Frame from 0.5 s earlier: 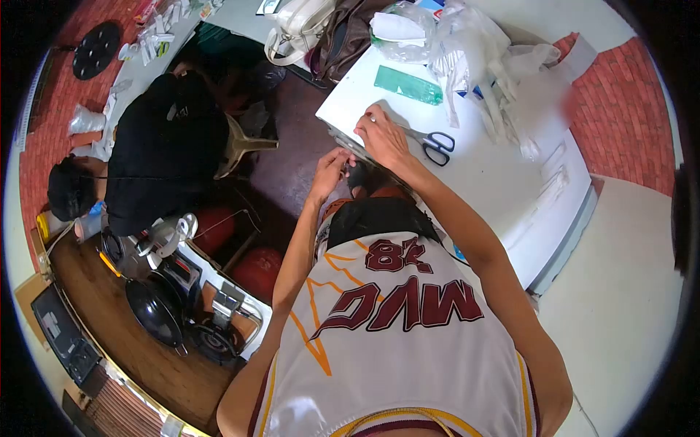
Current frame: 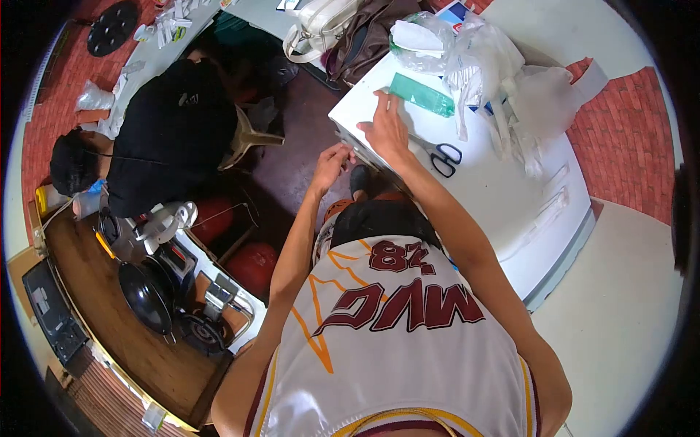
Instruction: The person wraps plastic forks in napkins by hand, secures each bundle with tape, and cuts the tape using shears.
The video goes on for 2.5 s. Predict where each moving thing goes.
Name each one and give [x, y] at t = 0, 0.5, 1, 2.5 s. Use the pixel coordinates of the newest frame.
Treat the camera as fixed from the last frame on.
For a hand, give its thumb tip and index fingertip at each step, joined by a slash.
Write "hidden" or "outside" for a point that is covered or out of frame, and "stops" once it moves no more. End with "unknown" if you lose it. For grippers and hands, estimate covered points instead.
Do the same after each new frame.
blue-handled scissors: [433, 153] [432, 149] [392, 175] [428, 139]
left hand: [347, 146]/[353, 157] [349, 145]/[351, 157] [346, 145]/[351, 155] [348, 174]/[352, 172]
right hand: [365, 120]/[376, 98] [446, 163]/[448, 153] [394, 186]/[402, 184] [439, 152]/[442, 142]

